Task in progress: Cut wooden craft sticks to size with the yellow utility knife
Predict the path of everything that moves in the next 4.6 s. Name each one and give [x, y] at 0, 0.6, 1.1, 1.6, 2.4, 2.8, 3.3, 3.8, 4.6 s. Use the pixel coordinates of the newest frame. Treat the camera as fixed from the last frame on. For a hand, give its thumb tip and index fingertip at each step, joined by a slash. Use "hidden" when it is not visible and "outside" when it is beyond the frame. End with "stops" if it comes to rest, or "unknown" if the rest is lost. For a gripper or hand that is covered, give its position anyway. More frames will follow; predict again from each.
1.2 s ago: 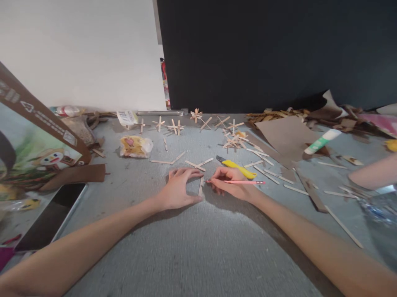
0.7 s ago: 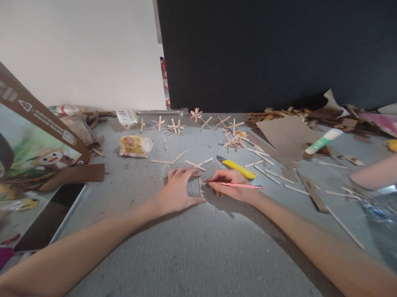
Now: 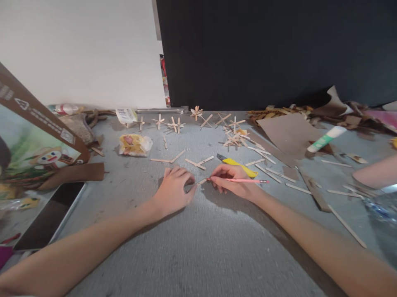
pink pencil: [238, 181] [234, 192] stops
right hand: [208, 180]/[212, 180] [205, 190]/[212, 194] stops

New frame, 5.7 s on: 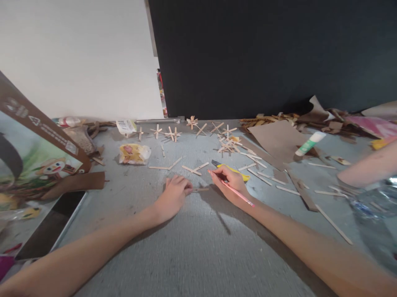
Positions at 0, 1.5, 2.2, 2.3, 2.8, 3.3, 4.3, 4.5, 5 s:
pink pencil: [231, 188] [202, 204] [202, 205] [202, 205] [191, 187] [200, 171] stops
yellow utility knife: [233, 170] [233, 170] [233, 170] [233, 170] [233, 170] [233, 170] [235, 166] [232, 168] [221, 175]
wooden craft stick: [195, 191] [176, 187] [177, 193] [176, 194] hidden hidden [185, 184] [185, 184] [202, 190]
left hand: [191, 188]/[190, 193] [178, 170]/[179, 165] [181, 175]/[181, 168] [186, 177]/[184, 170] [190, 175]/[186, 172] [198, 186]/[197, 191] [196, 208]/[190, 188] [192, 204]/[189, 187] [198, 205]/[209, 195]
right hand: [210, 173]/[212, 178] [205, 184]/[199, 188] [205, 184]/[199, 188] [205, 184]/[199, 187] [203, 183]/[203, 187] [210, 175]/[207, 174] [232, 165]/[237, 171] [229, 168]/[234, 175] [225, 180]/[206, 172]

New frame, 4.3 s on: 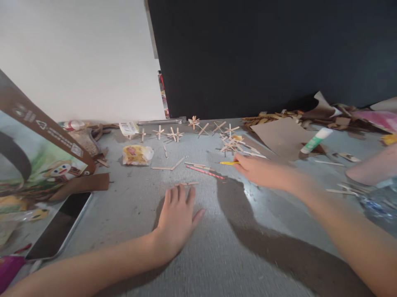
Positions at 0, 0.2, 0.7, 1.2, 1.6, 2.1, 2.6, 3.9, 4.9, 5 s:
yellow utility knife: [239, 164] [235, 167] [225, 174] [228, 183] [228, 182] [228, 183] [228, 184] hidden [215, 180] [215, 181]
wooden craft stick: [188, 183] [188, 183] [205, 190] [208, 190] [208, 191] [208, 191] [208, 191] [209, 191] [207, 188] [206, 188]
left hand: [200, 207]/[194, 188] [196, 203]/[192, 186] [202, 204]/[212, 194] [201, 204]/[215, 196] stops
right hand: [235, 164]/[240, 169] [232, 167]/[237, 174] [229, 179]/[209, 171] [226, 184]/[214, 187] stops

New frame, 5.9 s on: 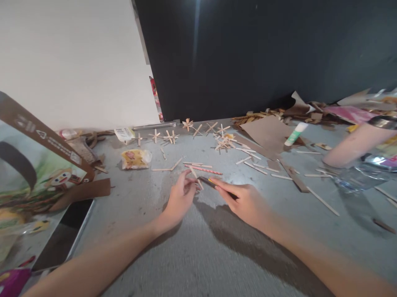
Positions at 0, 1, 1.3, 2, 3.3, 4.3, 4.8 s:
left hand: [195, 184]/[194, 173] [204, 192]/[200, 179] [205, 192]/[200, 181] [204, 192]/[200, 182] [203, 191]/[198, 180] [197, 187]/[195, 169] [196, 185]/[194, 166]

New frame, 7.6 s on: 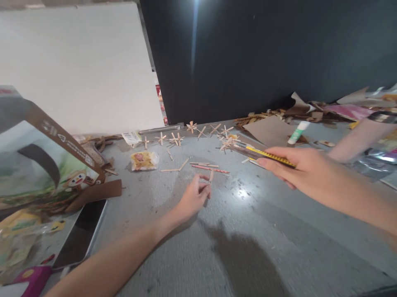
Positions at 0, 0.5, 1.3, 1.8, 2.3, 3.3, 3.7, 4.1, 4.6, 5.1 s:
yellow utility knife: [268, 155] [246, 182] [238, 197] [238, 196] [237, 197] [229, 197] [222, 183] [219, 182] [221, 188] [220, 187]
wooden craft stick: [211, 178] [220, 202] [221, 204] [221, 204] [221, 203] [220, 204] [205, 182] [202, 174] [203, 178] [204, 179]
left hand: [211, 187]/[211, 180] [216, 195]/[216, 199] [216, 197]/[212, 196] [216, 196]/[212, 196] [216, 196]/[212, 196] [200, 181]/[201, 178] [187, 176]/[189, 171] [205, 181]/[201, 168] [209, 187]/[208, 177] [209, 191]/[210, 179]
right hand: [255, 161]/[258, 168] [243, 184]/[236, 178] [237, 196]/[227, 195] [238, 196]/[228, 197] [239, 196]/[230, 199] [235, 199]/[233, 202] [222, 183]/[221, 190] [220, 185]/[214, 178] [225, 191]/[216, 185] [226, 192]/[216, 191]

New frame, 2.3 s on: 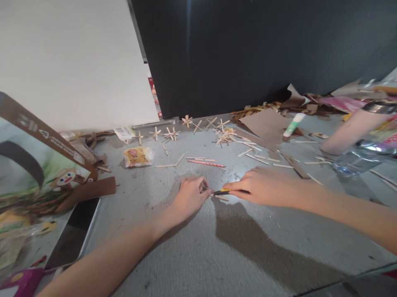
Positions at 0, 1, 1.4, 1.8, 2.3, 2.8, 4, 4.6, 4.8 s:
yellow utility knife: [232, 191] [224, 191] [217, 177] [214, 177] [217, 183] [215, 182] [214, 183] [216, 183] [214, 176]
wooden craft stick: [216, 197] [216, 198] [200, 177] [197, 170] [199, 173] [200, 175] [195, 173] stops
left hand: [212, 190]/[208, 190] [196, 176]/[197, 173] [183, 171]/[184, 167] [201, 176]/[196, 163] [204, 182]/[203, 172] [204, 186]/[205, 174] [201, 178]/[194, 163] [203, 182]/[197, 165] [203, 182]/[195, 166]
right hand: [234, 190]/[225, 193] [231, 193]/[229, 196] [218, 178]/[217, 185] [215, 179]/[210, 173] [220, 186]/[211, 180] [221, 187]/[212, 185] [218, 188]/[207, 180] [219, 184]/[210, 186] [216, 178]/[212, 184]

